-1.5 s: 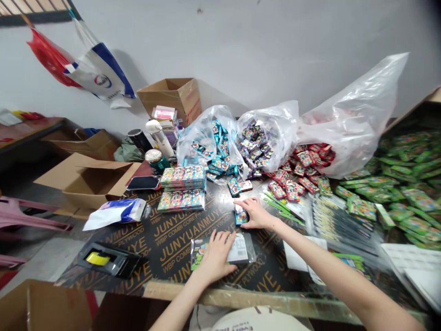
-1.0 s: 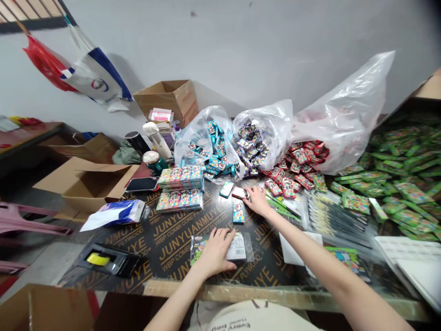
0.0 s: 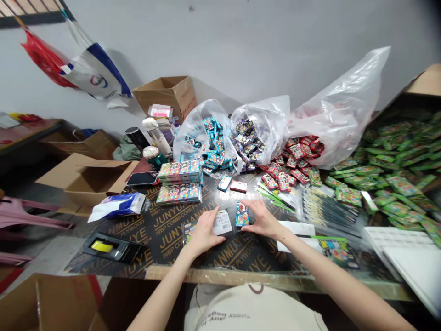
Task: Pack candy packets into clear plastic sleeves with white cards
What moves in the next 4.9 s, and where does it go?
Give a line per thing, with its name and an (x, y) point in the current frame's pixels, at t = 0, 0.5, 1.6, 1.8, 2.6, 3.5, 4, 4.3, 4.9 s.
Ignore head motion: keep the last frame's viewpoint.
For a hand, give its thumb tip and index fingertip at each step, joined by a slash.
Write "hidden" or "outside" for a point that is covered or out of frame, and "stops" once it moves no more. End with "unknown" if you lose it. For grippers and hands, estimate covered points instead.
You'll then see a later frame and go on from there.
purple candy packet: hidden hidden (239, 204) (237, 214) (236, 221) hidden hidden hidden hidden
red candy packet: (238, 186) (238, 186) (238, 186) (238, 186) (238, 186) (230, 221) (229, 223) (246, 217) (241, 221)
left hand: (221, 237)/(220, 208) (223, 235)/(221, 204) (237, 206)/(239, 204) (237, 208)/(239, 213) (224, 241)/(222, 207) (225, 222)/(223, 213) (229, 215)/(231, 218) (231, 242)/(226, 213) (229, 239)/(221, 205)
right hand: (244, 230)/(241, 202) (239, 233)/(236, 205) (245, 209)/(239, 197) (242, 231)/(238, 203) (242, 233)/(241, 204) (233, 215)/(223, 219) (237, 242)/(232, 208) (249, 228)/(243, 207) (242, 239)/(243, 207)

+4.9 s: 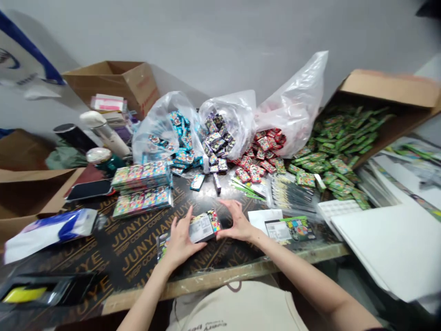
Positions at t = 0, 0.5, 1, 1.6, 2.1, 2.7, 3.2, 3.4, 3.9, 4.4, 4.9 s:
clear sleeve with printed card: (187, 234) (178, 233) (177, 235) (173, 238) (171, 240) (181, 230) (219, 242) (221, 241) (226, 242) (233, 238) (238, 239)
green candy packet: hidden (291, 173) (272, 174) (233, 208) (214, 217) (199, 214) hidden hidden hidden hidden hidden
left hand: (205, 242)/(193, 208) (192, 236)/(189, 210) (203, 224)/(202, 211) (210, 225)/(211, 218) (197, 231)/(197, 220) (197, 238)/(182, 206) (202, 215)/(210, 214) (207, 212)/(210, 207) (217, 212)/(216, 210) (221, 216)/(228, 214) (229, 215)/(235, 215)
right hand: (217, 239)/(216, 205) (276, 168)/(285, 159) (260, 174)/(268, 160) (234, 208)/(230, 183) (217, 230)/(211, 206) (208, 228)/(209, 194) (221, 202)/(224, 193) (227, 203)/(226, 194) (229, 206)/(228, 207) (248, 211)/(240, 203) (273, 210)/(273, 212)

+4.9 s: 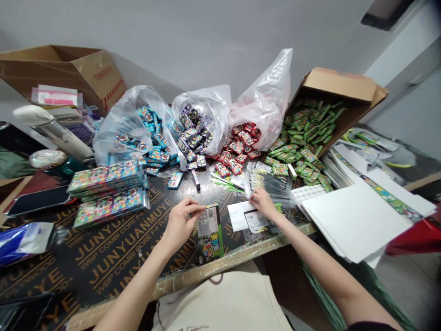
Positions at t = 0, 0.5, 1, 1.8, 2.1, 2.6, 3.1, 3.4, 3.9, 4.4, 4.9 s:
clear sleeve with printed card: (209, 233) (203, 237) (203, 238) (157, 232) (157, 233) (164, 240) (179, 245) (178, 246) (179, 248) (178, 252) (175, 250)
left hand: (203, 210)/(209, 210) (201, 214)/(201, 216) (203, 212)/(205, 209) (179, 250)/(191, 221) (177, 249)/(191, 221) (184, 214)/(188, 208) (177, 212)/(179, 212) (178, 211)/(180, 213) (182, 220)/(189, 217) (182, 220)/(184, 221) (193, 228)/(188, 216)
right hand: (250, 201)/(250, 203) (218, 196)/(220, 198) (203, 202)/(207, 195) (256, 210)/(255, 206) (253, 206)/(252, 207) (250, 207)/(250, 211) (226, 200)/(226, 189) (191, 205)/(192, 191) (202, 213)/(200, 202) (184, 216)/(191, 214) (186, 214)/(189, 203)

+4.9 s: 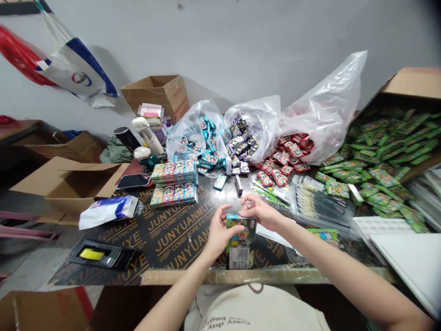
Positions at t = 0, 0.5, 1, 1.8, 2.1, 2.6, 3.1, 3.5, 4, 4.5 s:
clear sleeve with printed card: (240, 242) (174, 195) (174, 192) stops
white label sheet: (276, 233) (274, 229) (260, 230) (246, 220) (249, 212) (250, 211) (259, 238) (263, 241) (260, 228) (303, 235)
clear sleeve with printed card: (321, 241) (321, 241) (321, 241) (321, 241) (321, 241) (321, 241) (321, 241) (321, 241) (328, 235) (317, 234)
left hand: (245, 228)/(239, 216) (189, 201)/(189, 188) (240, 223)/(238, 220) (245, 215)/(239, 204) (247, 219)/(226, 193) (247, 221)/(243, 211) (249, 222)/(247, 226) (253, 227)/(250, 228) (253, 218)/(248, 218) (292, 217)/(291, 218)
right hand: (241, 214)/(242, 204) (270, 219)/(269, 208) (258, 234)/(253, 221) (255, 247)/(249, 229) (269, 220)/(270, 197) (268, 222)/(265, 212) (275, 223)/(275, 228) (275, 228)/(272, 223) (336, 231)/(340, 227) (316, 229)/(318, 224)

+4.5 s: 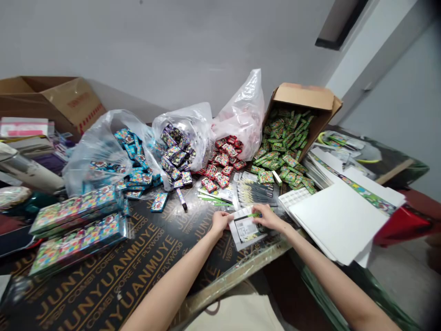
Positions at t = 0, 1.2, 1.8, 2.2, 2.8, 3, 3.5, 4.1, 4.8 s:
white label sheet: (245, 230) (239, 222) stops
clear sleeve with printed card: hidden hidden (251, 195) (177, 253) (165, 273) (166, 283) (171, 261) (179, 266) (177, 272)
left hand: (234, 216)/(234, 218) (177, 236)/(173, 221) (171, 227)/(171, 220) (164, 232)/(194, 231) (170, 276)/(180, 245) (169, 262)/(179, 246) (161, 245)/(159, 263) (164, 241)/(175, 236) (167, 244)/(169, 239)
right hand: (252, 221)/(253, 216) (238, 195)/(244, 176) (250, 190)/(246, 189) (204, 262)/(183, 262) (174, 264)/(177, 245) (175, 255)/(168, 224) (173, 250)/(171, 243) (184, 226)/(182, 228) (182, 235)/(180, 233)

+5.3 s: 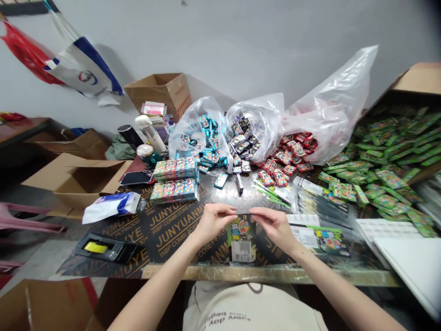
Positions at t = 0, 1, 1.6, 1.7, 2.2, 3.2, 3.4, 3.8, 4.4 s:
clear sleeve with printed card: (241, 238) (217, 240) (215, 227) (213, 226) (214, 225) (205, 225) (206, 226) (211, 226) (213, 221)
blue candy packet: (220, 180) (231, 213) (246, 220) (245, 225) hidden hidden hidden hidden hidden
purple candy packet: (239, 184) (239, 184) (239, 184) (239, 184) (239, 184) (242, 212) (243, 222) (240, 222) (240, 218)
left hand: (237, 216)/(238, 216) (227, 208)/(231, 215) (225, 241)/(227, 210) (226, 240)/(226, 207) (223, 238)/(221, 205) (232, 226)/(229, 204) (220, 241)/(223, 209) (222, 244)/(224, 209) (225, 234)/(221, 200)
right hand: (254, 217)/(249, 211) (229, 210)/(226, 193) (249, 234)/(245, 211) (247, 238)/(241, 213) (239, 208)/(238, 190) (245, 226)/(241, 197) (247, 234)/(239, 205) (245, 234)/(237, 203) (242, 235)/(238, 202)

